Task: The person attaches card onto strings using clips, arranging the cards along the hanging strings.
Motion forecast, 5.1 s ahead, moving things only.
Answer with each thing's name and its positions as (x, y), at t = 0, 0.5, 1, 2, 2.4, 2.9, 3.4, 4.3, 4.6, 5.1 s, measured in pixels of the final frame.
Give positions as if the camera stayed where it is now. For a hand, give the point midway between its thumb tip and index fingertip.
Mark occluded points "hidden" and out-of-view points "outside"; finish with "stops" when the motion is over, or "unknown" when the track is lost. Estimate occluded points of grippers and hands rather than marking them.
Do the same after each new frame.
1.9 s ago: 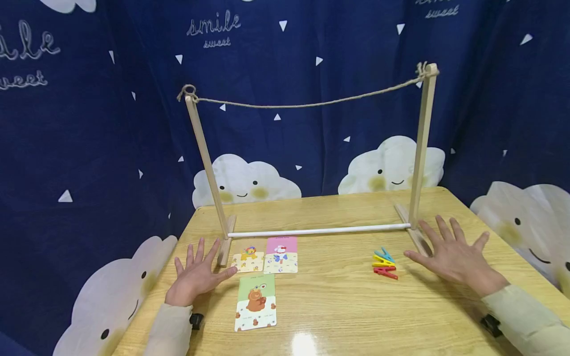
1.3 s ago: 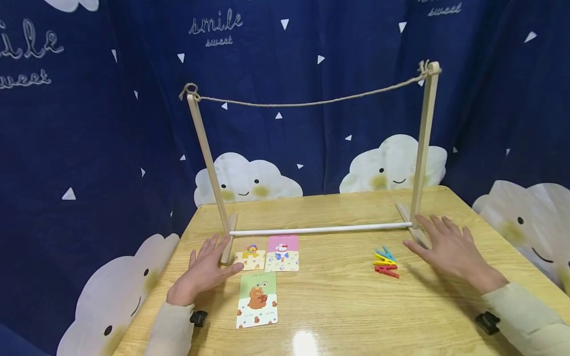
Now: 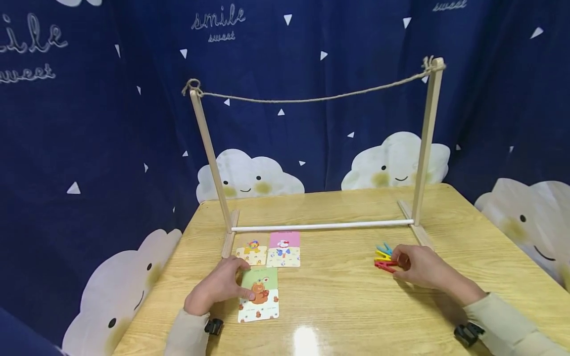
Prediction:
green card with bear picture: (259, 295) (259, 294) (259, 297) (258, 296) (258, 293) (263, 279) (262, 249) (272, 214) (274, 210) (274, 195)
red clothespin: (386, 266) (386, 267) (386, 268) (384, 268) (379, 259) (376, 243) (367, 226) (339, 189) (330, 180) (319, 161)
left hand: (255, 282) (255, 283) (254, 284) (253, 284) (253, 275) (259, 259) (258, 235) (265, 207) (267, 202) (267, 184)
right hand: (395, 269) (396, 270) (395, 270) (393, 271) (390, 261) (384, 245) (371, 229) (344, 189) (335, 179) (325, 160)

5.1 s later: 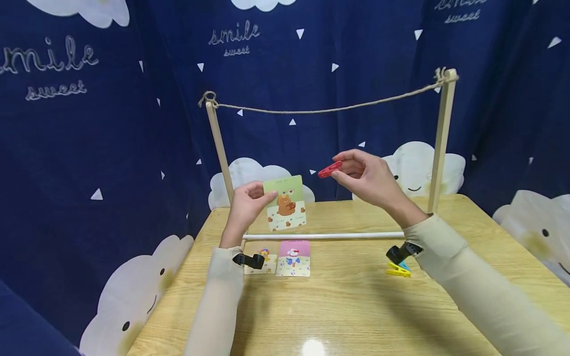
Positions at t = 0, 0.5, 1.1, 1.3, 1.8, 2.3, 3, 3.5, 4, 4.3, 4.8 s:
green card with bear picture: (285, 203) (282, 191) (275, 170) (273, 164) (263, 154) (263, 151) (264, 151) (264, 147) (265, 147) (265, 146) (270, 146)
red clothespin: (330, 170) (316, 145) (295, 115) (290, 107) (276, 101) (270, 103) (267, 113) (267, 116) stops
left hand: (278, 192) (275, 179) (268, 157) (265, 150) (255, 140) (255, 134) (256, 134) (256, 130) (258, 131) (258, 130) (254, 126)
right hand: (336, 169) (322, 144) (299, 110) (293, 104) (279, 96) (273, 96) (270, 104) stops

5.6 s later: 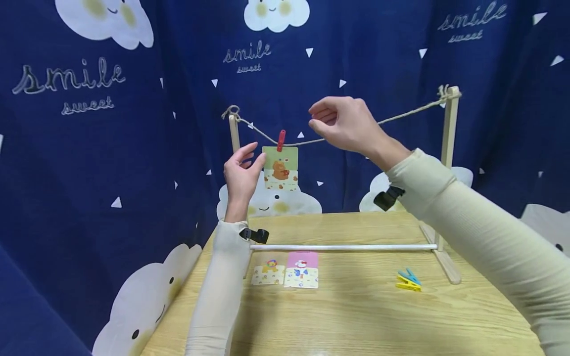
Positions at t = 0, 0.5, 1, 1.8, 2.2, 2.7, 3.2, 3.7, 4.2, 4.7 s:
left hand: (263, 149) (268, 181) (276, 203) (294, 236) (301, 250) (304, 256) (305, 259) (305, 261) (307, 265) (308, 270)
right hand: (313, 119) (353, 168) (388, 210) (406, 243) (407, 245) (407, 247) (406, 246) (406, 246) (406, 248) (405, 256)

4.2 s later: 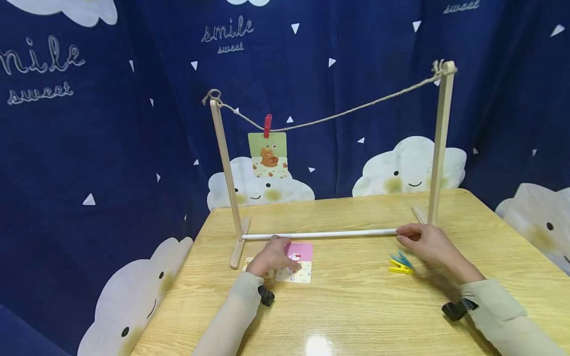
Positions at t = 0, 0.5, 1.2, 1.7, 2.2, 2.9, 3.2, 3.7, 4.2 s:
pink Hello Kitty card: (297, 263) (298, 268) (298, 267) (299, 267) (299, 263) (301, 261) (303, 258) (306, 254) (314, 244)
blue clothespin: (402, 260) (402, 260) (403, 263) (404, 264) (407, 264) (406, 262) (406, 256) (404, 251) (406, 248)
left hand: (299, 255) (300, 260) (298, 256) (296, 251) (297, 246) (297, 240) (298, 237) (301, 234) (306, 225)
right hand: (399, 234) (398, 243) (396, 255) (396, 255) (399, 256) (400, 251) (400, 244) (400, 240) (402, 236)

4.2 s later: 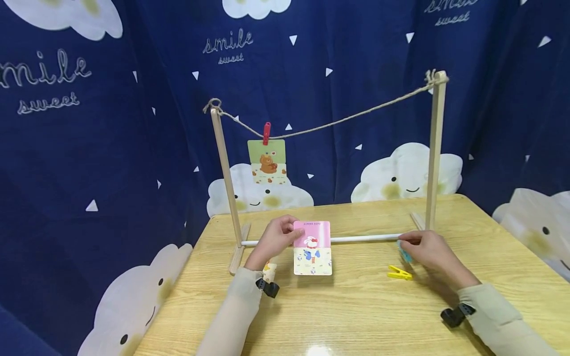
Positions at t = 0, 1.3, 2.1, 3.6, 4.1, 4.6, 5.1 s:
pink Hello Kitty card: (313, 248) (312, 216) (311, 198) (312, 177) (313, 172) (316, 167) (315, 164)
blue clothespin: (404, 252) (401, 250) (389, 237) (344, 160) (332, 133) (317, 119) (312, 116)
left hand: (305, 229) (303, 201) (300, 184) (302, 162) (303, 156) (305, 152) (305, 149)
right hand: (399, 241) (399, 237) (388, 226) (347, 153) (335, 125) (321, 111) (316, 108)

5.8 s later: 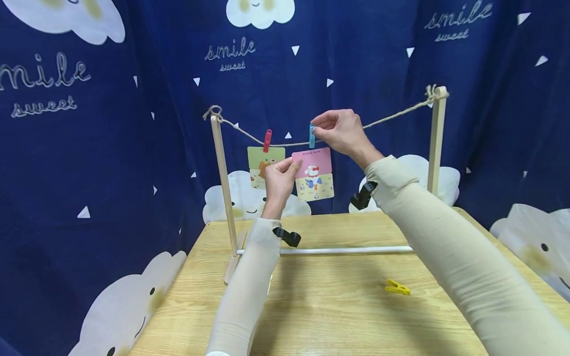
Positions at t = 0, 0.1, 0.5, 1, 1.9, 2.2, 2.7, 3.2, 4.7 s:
left hand: (303, 158) (303, 158) (302, 157) (303, 156) (303, 159) (298, 160) (293, 164) (284, 178) (268, 230)
right hand: (316, 127) (315, 128) (314, 131) (313, 132) (313, 133) (313, 133) (314, 127) (329, 144) (380, 228)

